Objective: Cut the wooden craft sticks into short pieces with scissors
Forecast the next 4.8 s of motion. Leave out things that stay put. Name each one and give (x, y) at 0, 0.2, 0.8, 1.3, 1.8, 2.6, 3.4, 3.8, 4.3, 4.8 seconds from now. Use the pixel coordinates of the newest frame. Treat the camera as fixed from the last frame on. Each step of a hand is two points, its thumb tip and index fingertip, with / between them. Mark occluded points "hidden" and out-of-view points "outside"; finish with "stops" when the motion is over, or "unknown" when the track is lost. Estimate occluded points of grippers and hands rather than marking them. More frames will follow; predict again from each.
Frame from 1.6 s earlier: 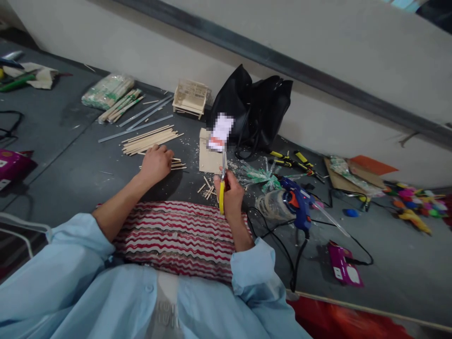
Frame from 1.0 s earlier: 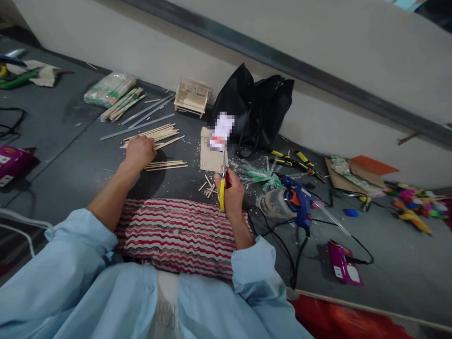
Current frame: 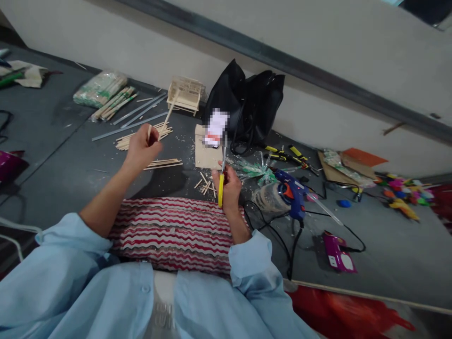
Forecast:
yellow-handled scissors: (222, 169) (219, 171) (199, 182) (199, 182) (199, 180) (197, 181) (197, 180) (196, 182) (207, 176) (209, 175)
thin wooden craft stick: (167, 117) (176, 136) (175, 148) (181, 152) (177, 153) (179, 153) (177, 151) (177, 148) (173, 137) (176, 143)
left hand: (158, 145)/(162, 139) (182, 160)/(184, 157) (179, 150)/(186, 155) (186, 160)/(186, 165) (186, 158)/(183, 164) (187, 161)/(184, 164) (187, 160)/(183, 165) (188, 157)/(181, 164) (185, 149)/(182, 159) (183, 151)/(182, 160)
right hand: (214, 170)/(218, 162) (208, 174)/(213, 163) (189, 187)/(194, 173) (189, 186)/(195, 172) (190, 185)/(196, 171) (190, 186)/(193, 174) (191, 185)/(194, 175) (190, 186)/(193, 175) (197, 179)/(204, 168) (198, 178)/(206, 168)

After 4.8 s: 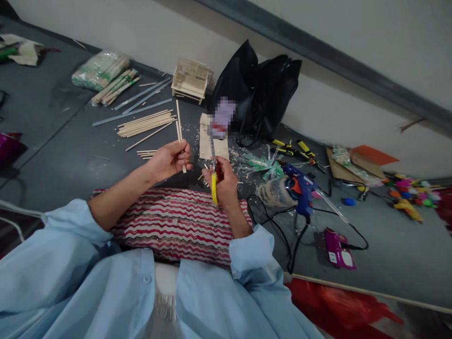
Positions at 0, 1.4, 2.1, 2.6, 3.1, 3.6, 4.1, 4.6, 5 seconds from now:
yellow-handled scissors: (214, 167) (203, 171) (206, 172) (212, 168) (213, 167) (211, 169) (212, 169) stops
short wooden stick: (180, 146) (181, 152) (184, 147) (191, 144) (185, 150) (186, 151) (187, 152) (190, 149) (190, 149)
thin wooden craft stick: (181, 132) (178, 140) (182, 129) (198, 135) (202, 145) (206, 148) (206, 150) (209, 149) (211, 148)
left hand: (188, 140)/(187, 150) (186, 142)/(187, 151) (195, 141)/(191, 154) (195, 150)/(189, 159) (189, 152)/(188, 158) (188, 153)/(187, 157) (187, 154)/(188, 158) (191, 152)/(191, 153) (191, 151)/(189, 155)
right hand: (202, 170)/(211, 159) (195, 174)/(201, 164) (197, 174)/(203, 164) (202, 171)/(209, 161) (203, 171)/(210, 161) (201, 172)/(207, 162) (202, 171)/(206, 160) (211, 177)/(208, 165) (209, 177)/(208, 164)

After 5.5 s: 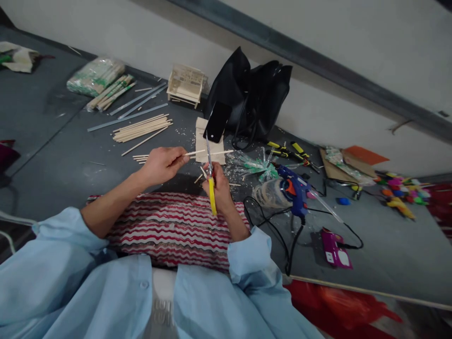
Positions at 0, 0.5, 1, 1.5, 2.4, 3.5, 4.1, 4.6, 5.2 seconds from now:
yellow-handled scissors: (210, 174) (211, 173) (210, 172) (208, 173) hidden (226, 167) (211, 171) (209, 173) (209, 175)
short wooden stick: (185, 154) (186, 156) (186, 155) (184, 156) (184, 157) (182, 157) (179, 155) stops
thin wooden craft stick: (206, 153) (206, 153) (205, 154) (204, 157) (203, 159) (189, 160) (186, 157) stops
left hand: (187, 158)/(183, 162) (189, 158)/(186, 160) (188, 157)/(187, 159) (191, 159)/(185, 167) (186, 159)/(183, 161) (191, 159)/(184, 167) (192, 158)/(194, 159) stops

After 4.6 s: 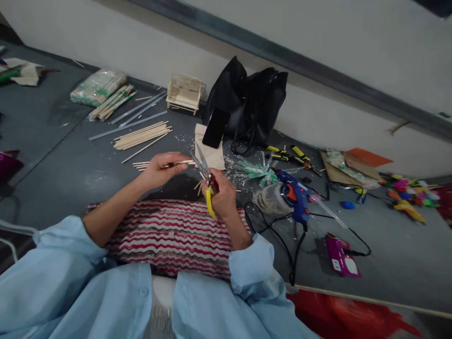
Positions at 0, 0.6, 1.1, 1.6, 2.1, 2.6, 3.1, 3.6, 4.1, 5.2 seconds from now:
short wooden stick: (174, 164) (175, 165) (173, 162) (167, 151) (172, 159) (171, 164) (172, 164) (171, 164) (170, 165) hidden
thin wooden craft stick: (181, 164) (184, 161) (184, 163) (172, 151) (180, 161) (178, 164) (179, 164) (179, 166) (181, 166) (154, 157)
left hand: (189, 168)/(192, 165) (188, 167)/(192, 166) (187, 166)/(190, 166) (168, 152)/(170, 153) (186, 161)/(187, 162) (188, 169)/(189, 167) (187, 169)/(190, 166) (188, 170)/(189, 168) (188, 170)/(189, 166) (147, 141)/(146, 142)

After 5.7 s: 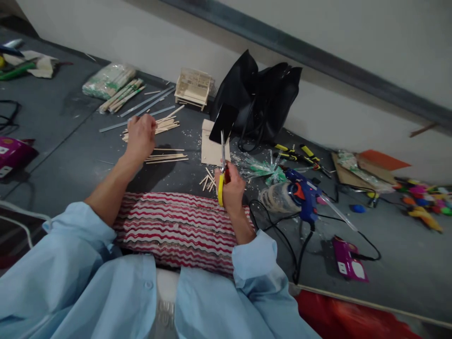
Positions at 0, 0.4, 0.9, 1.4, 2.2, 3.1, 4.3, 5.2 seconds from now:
yellow-handled scissors: (223, 168) (225, 170) (228, 172) (201, 182) (200, 181) (198, 180) (213, 173) (215, 174)
short wooden stick: hidden (208, 174) (184, 160) (185, 161) (186, 161) (186, 161) stops
thin wooden craft stick: (168, 116) (219, 169) (190, 142) (184, 146) (184, 146) (186, 146) (206, 154) (206, 157)
left hand: (153, 128)/(156, 129) (203, 174)/(212, 171) (195, 151)/(191, 151) (189, 146)/(191, 149) (193, 147)/(189, 152) (193, 147)/(191, 153) (197, 163)/(193, 169) (198, 166)/(194, 169)

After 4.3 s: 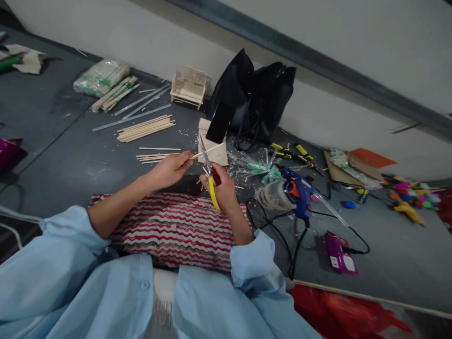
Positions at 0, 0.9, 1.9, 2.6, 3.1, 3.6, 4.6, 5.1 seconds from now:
right hand: (200, 175)/(204, 163) (204, 176)/(202, 162) (208, 185)/(203, 165) stops

